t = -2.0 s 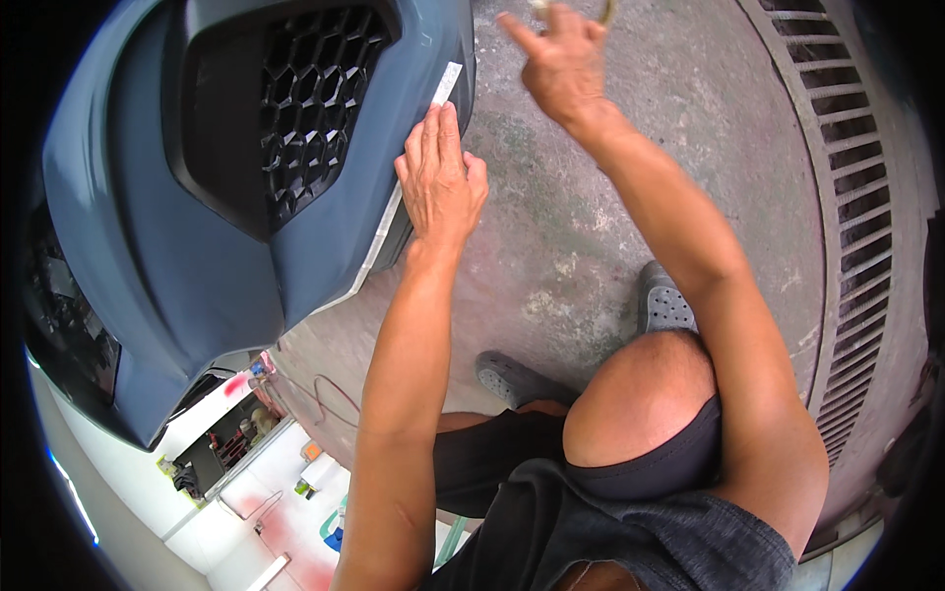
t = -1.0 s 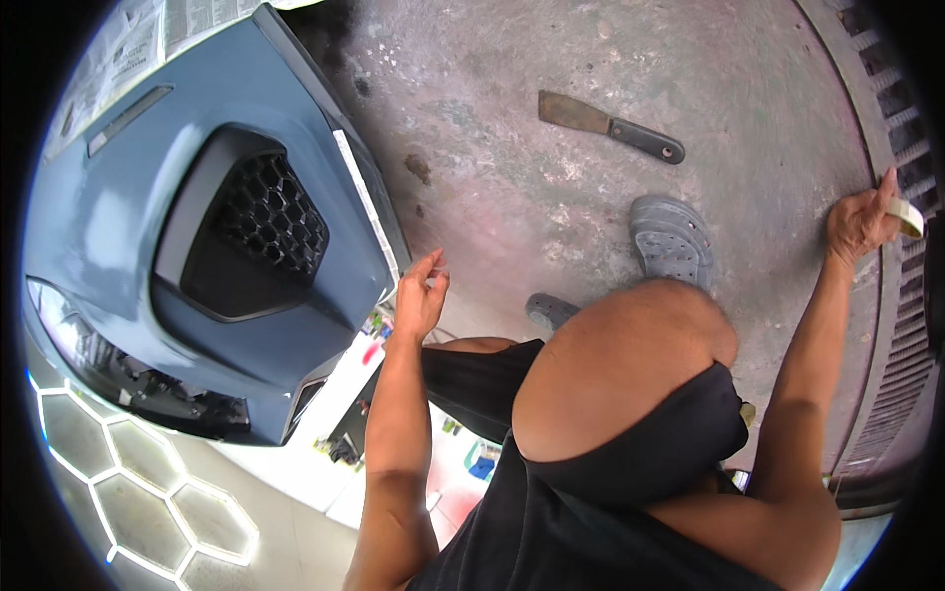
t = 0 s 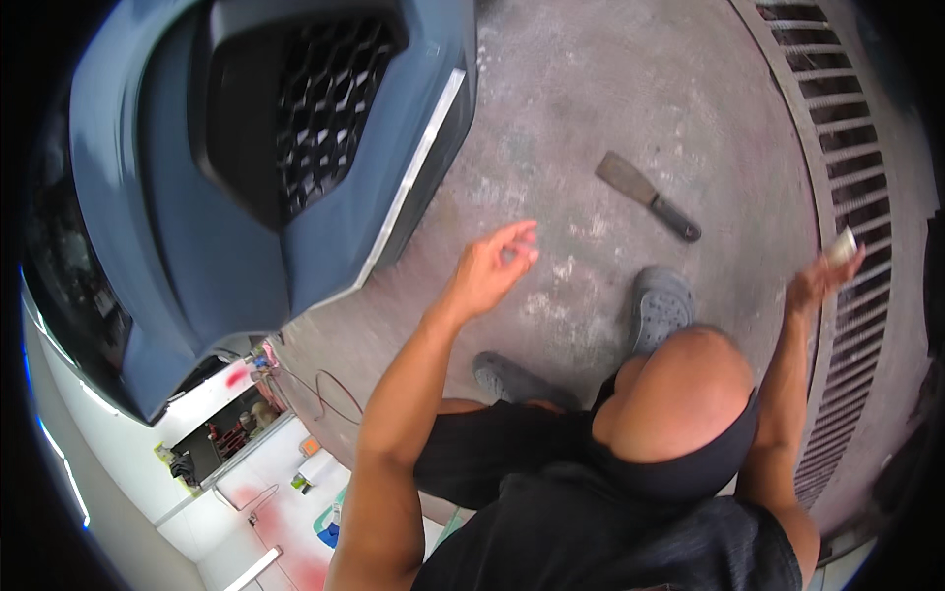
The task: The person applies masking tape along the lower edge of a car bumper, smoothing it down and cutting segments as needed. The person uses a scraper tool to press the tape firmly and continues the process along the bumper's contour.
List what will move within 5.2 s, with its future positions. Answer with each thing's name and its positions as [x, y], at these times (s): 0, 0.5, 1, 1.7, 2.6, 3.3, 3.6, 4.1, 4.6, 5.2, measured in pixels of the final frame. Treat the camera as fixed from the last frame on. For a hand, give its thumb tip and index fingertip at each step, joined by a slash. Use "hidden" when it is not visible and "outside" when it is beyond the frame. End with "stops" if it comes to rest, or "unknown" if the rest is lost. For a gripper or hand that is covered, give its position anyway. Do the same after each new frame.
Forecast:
roll of masking tape: [842, 248] [552, 300] [431, 346] [435, 339] [426, 356] [429, 346] [431, 338] [463, 349] [465, 327] [499, 311]
metal scraper with black handle: [650, 197] [650, 197] [626, 156] [476, 124] [500, 80] [527, 16] [531, 72] [691, 151] [587, 155] [585, 150]
left hand: [534, 258]/[531, 223] [525, 299]/[525, 291] [409, 346]/[412, 349] [416, 340]/[421, 342] [411, 357]/[416, 359] [415, 345]/[418, 350] [415, 337]/[421, 341] [441, 332]/[450, 333] [447, 314]/[452, 317] [467, 298]/[478, 305]
right hand: [824, 252]/[856, 241] [574, 291]/[543, 233] [633, 168]/[610, 139] [502, 122]/[471, 110] [527, 81]/[498, 72] [555, 21]/[528, 11] [568, 77]/[536, 56] [703, 168]/[685, 132] [602, 156]/[583, 141] [532, 115]/[477, 88]

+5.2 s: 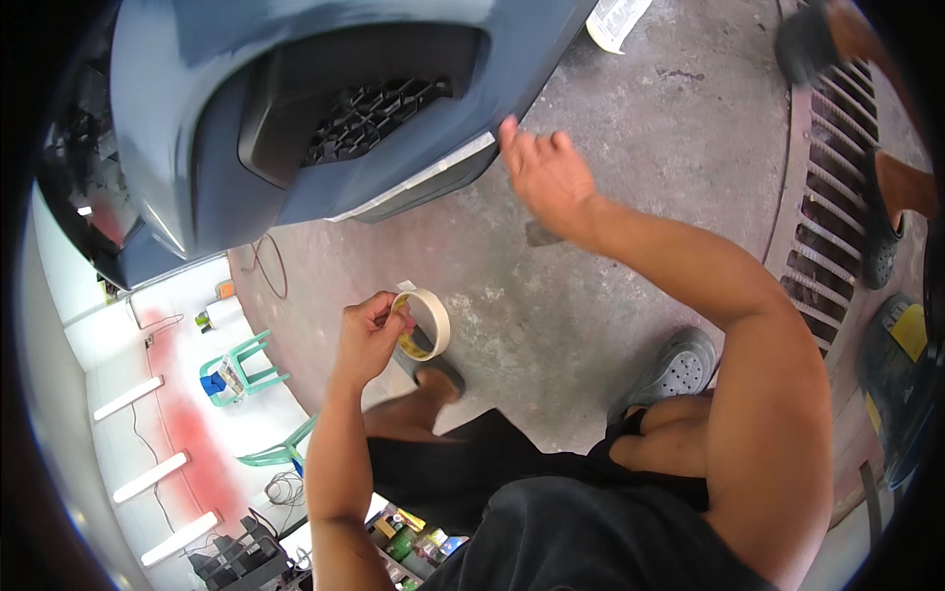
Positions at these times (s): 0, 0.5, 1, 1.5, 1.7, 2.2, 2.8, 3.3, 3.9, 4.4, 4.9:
roll of masking tape: [421, 324] [493, 233] [462, 235] [501, 228] [519, 214] [555, 203] [545, 208] [597, 165] [565, 128] [585, 86] [579, 77]
short strip of masking tape: hidden hidden hidden hidden hidden [494, 192] [479, 214] [466, 177] [503, 158] [513, 113] [512, 116]
left hand: [403, 304]/[409, 311] [470, 230]/[472, 229] [428, 246]/[436, 224] [451, 225]/[455, 227] [462, 202]/[467, 207] [472, 188]/[472, 184] [505, 207]/[461, 209] [474, 184]/[447, 172] [486, 169]/[482, 164] [496, 129]/[502, 131] [496, 128]/[497, 134]
right hand: [536, 184]/[506, 138] [534, 188]/[539, 189] [480, 264]/[474, 240] [496, 231]/[479, 174] [519, 216]/[491, 152] [560, 211]/[522, 156] [525, 216]/[529, 214] [574, 165]/[571, 153] [533, 145]/[536, 153] [540, 99]/[545, 108] [535, 95]/[541, 107]

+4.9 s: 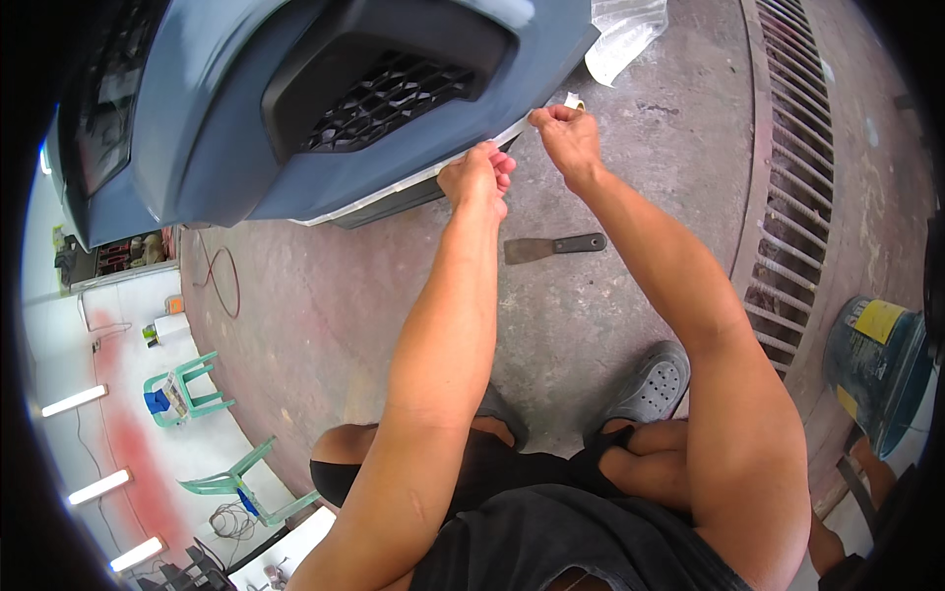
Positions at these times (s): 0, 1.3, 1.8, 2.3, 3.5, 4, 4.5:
right hand: [534, 115]/[536, 128] [545, 104]/[547, 111] [541, 105]/[544, 114] [540, 105]/[543, 114] [535, 105]/[542, 114] [528, 116]/[534, 125] [529, 112]/[535, 120]

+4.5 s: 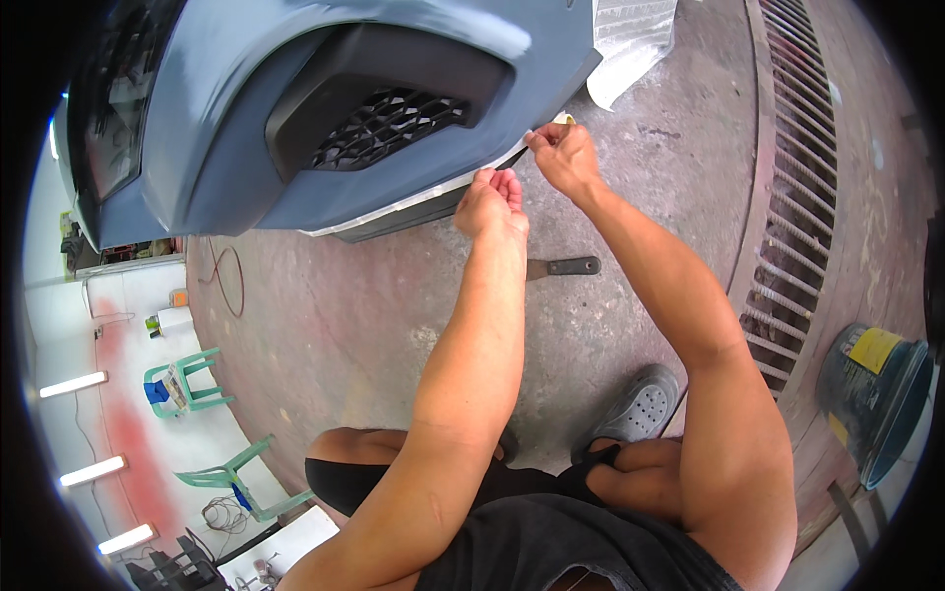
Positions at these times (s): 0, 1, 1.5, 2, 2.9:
roll of masking tape: [564, 120] [567, 121] [568, 120] [568, 120] [592, 119]
left hand: [486, 164]/[488, 171] [491, 163]/[498, 169] [492, 163]/[498, 168] [491, 163]/[496, 170] [510, 202]/[497, 163]
right hand: [529, 135]/[535, 144] [535, 132]/[542, 144] [537, 133]/[543, 145] [538, 134]/[544, 145] [544, 134]/[563, 132]

